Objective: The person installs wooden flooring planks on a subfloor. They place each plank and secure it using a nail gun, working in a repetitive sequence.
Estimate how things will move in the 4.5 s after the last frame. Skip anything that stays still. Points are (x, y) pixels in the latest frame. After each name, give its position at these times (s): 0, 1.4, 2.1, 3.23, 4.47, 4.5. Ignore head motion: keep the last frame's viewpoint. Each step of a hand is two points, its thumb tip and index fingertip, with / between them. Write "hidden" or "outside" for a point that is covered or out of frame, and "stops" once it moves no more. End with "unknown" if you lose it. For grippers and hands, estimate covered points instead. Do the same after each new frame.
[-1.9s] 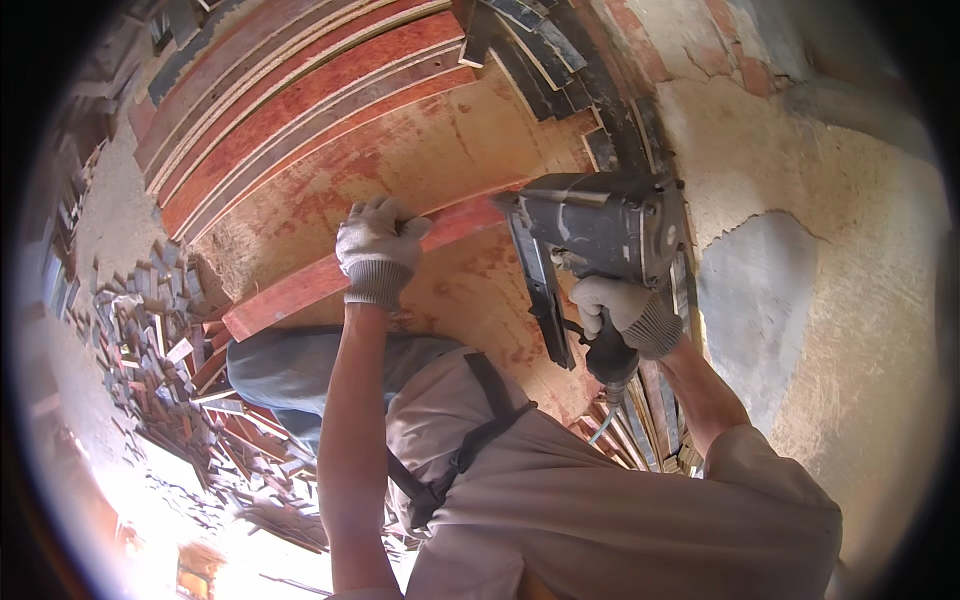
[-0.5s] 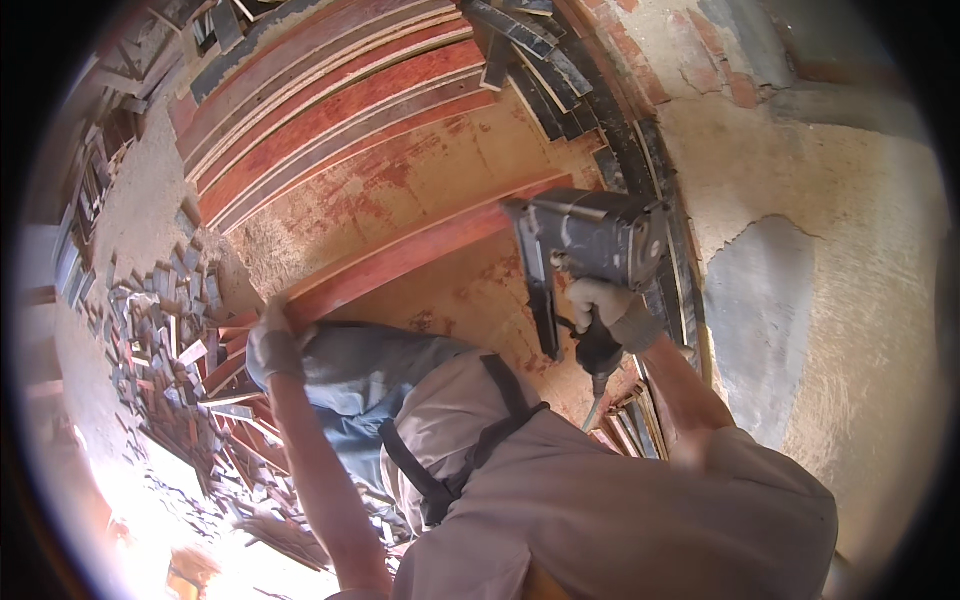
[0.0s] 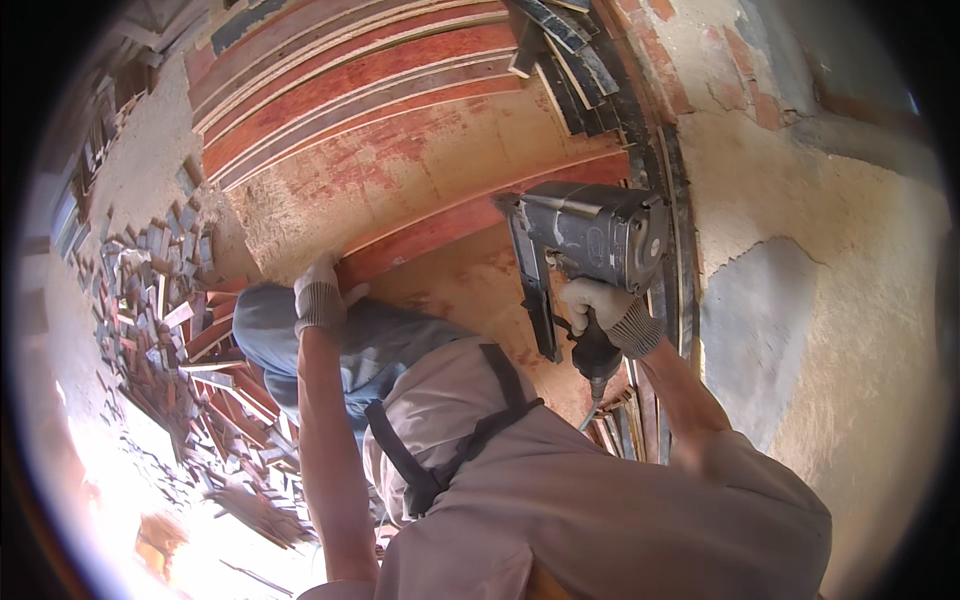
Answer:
dark gray pneumatic nail gun: (579, 244) (507, 279) (488, 283) (477, 296) stops
long red wooden plank: (477, 214) (481, 214) (486, 209) (348, 80) hidden hidden
short red wood offcut: hidden hidden hidden (164, 294) (184, 287) (184, 287)
left hand: (360, 287)/(336, 259) (394, 292)/(368, 262) (408, 277)/(384, 255) (228, 348)/(232, 326) (279, 240)/(257, 246) (279, 241)/(256, 247)
right hand: (564, 294)/(575, 315) (494, 329)/(508, 354) (476, 330)/(494, 348) (466, 105)/(465, 63) (549, 166)/(573, 149) (560, 163)/(585, 153)

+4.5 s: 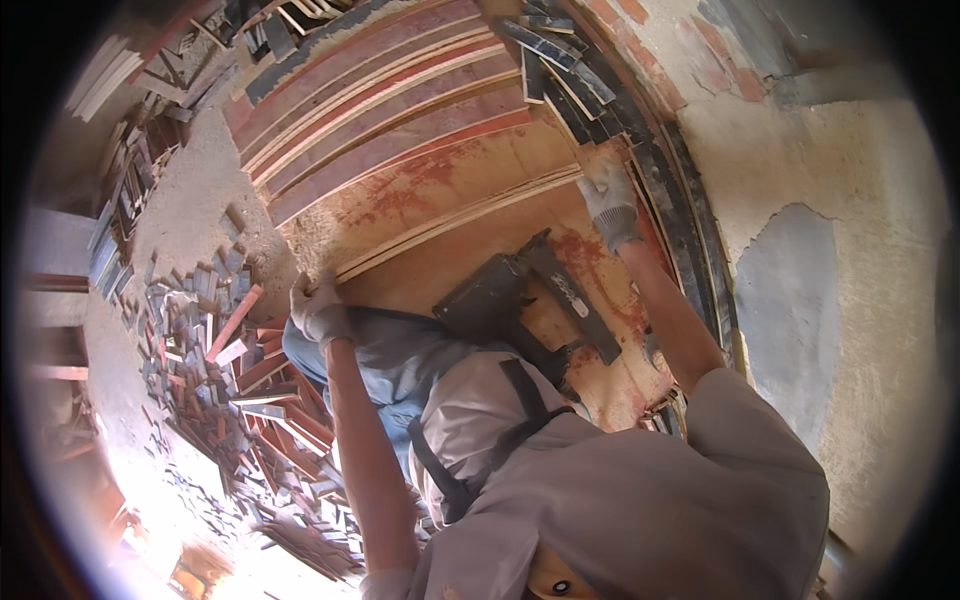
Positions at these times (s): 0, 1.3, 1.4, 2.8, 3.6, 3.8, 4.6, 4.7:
long mauve-brown wooden plank: (458, 225) (465, 207) (476, 209) (465, 237) stops
long plywood strip with pale edge: (454, 219) (460, 220) (460, 220) (460, 220) hidden hidden (462, 200) (461, 197)
left hand: (327, 268)/(306, 276) (331, 273)/(313, 295) (325, 275)/(314, 295) (304, 288)/(306, 290) (306, 290)/(310, 294) (320, 293)/(310, 292) (321, 302)/(312, 296) (318, 303)/(310, 299)
right hand: (576, 175)/(598, 162) (601, 172)/(592, 152) (620, 183)/(605, 159) (612, 186)/(601, 184) (582, 179)/(580, 175) (581, 176)/(580, 173) (584, 186)/(586, 179) (586, 185)/(586, 180)

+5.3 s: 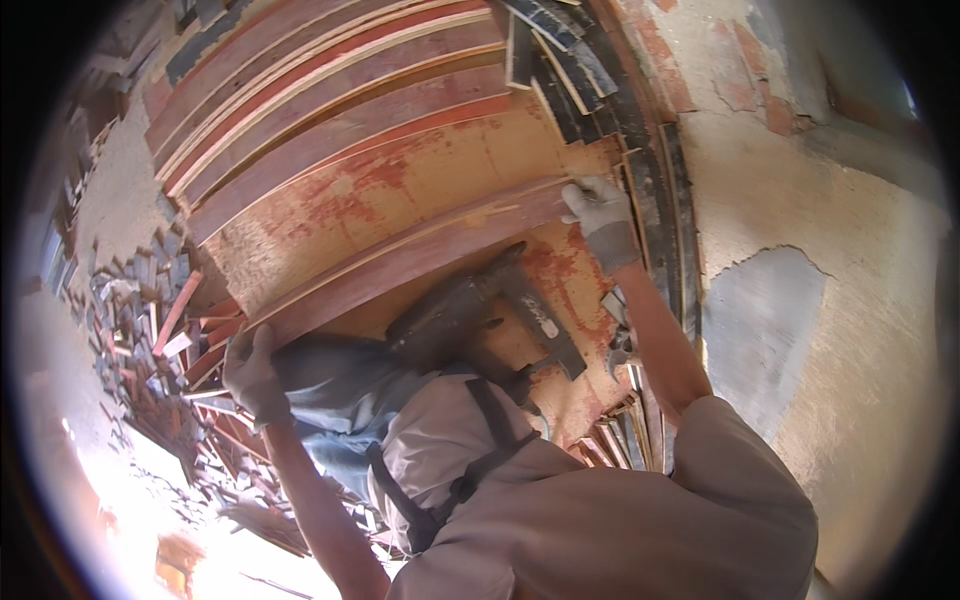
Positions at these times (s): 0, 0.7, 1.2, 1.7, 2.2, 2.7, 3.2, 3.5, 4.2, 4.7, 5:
dark gray pneumatic nail gun: (471, 312) (471, 312) (471, 312) (471, 312) (471, 312) (471, 312) (474, 312) (621, 310) (640, 241) (622, 241) (616, 241)
long mauve-brown wooden plank: (411, 255) (408, 258) (407, 259) (407, 262) (405, 262) (404, 257) (398, 258) (400, 259) (407, 259) (396, 263) (393, 264)
long plywood strip with pale edge: (406, 238) (386, 250) (404, 239) (412, 230) (414, 226) hidden hidden hidden (420, 215) (399, 228) (387, 235)
left hand: (261, 327)/(250, 321) (265, 323)/(254, 323) (255, 318)/(228, 303) (434, 275)/(414, 232) (431, 246)/(410, 239) (429, 238)/(419, 238) stops
right hand: (567, 187)/(566, 182) (570, 182)/(571, 181) (545, 192)/(549, 195) (546, 193)/(549, 198) (545, 195)/(549, 200) (548, 197)/(559, 187) (454, 354)/(493, 311) (597, 349)/(595, 344) (627, 285)/(622, 276) (606, 299)/(616, 311) (599, 298)/(608, 310)

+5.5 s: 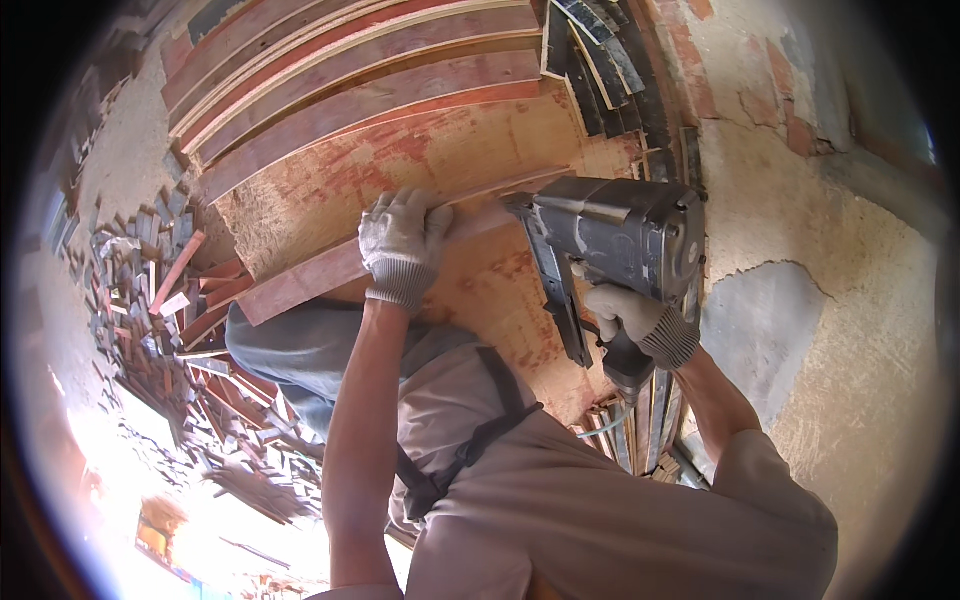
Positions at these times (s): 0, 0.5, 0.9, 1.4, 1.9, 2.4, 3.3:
dark gray pneumatic nail gun: (605, 244) (580, 248) (578, 250) (607, 262) (585, 261) (546, 278) (503, 307)
long mauve-brown wooden plank: (405, 240) (403, 243) (411, 226) (473, 211) (472, 205) (491, 205) (487, 207)
long plywood strip with pale edge: (401, 223) (399, 228) (407, 212) (469, 188) (467, 185) (485, 188) (481, 189)
left hand: (443, 210)/(435, 205) (440, 209)/(431, 207) (255, 275)/(240, 304) (309, 248)/(307, 255) (327, 251)/(318, 251) (381, 274)/(354, 250) (385, 284)/(364, 254)
right hand: (584, 296)/(587, 307) (565, 293)/(575, 314) (559, 296)/(563, 316) (588, 301)/(598, 328) (565, 304)/(569, 323) (527, 319)/(536, 341) (488, 342)/(506, 364)

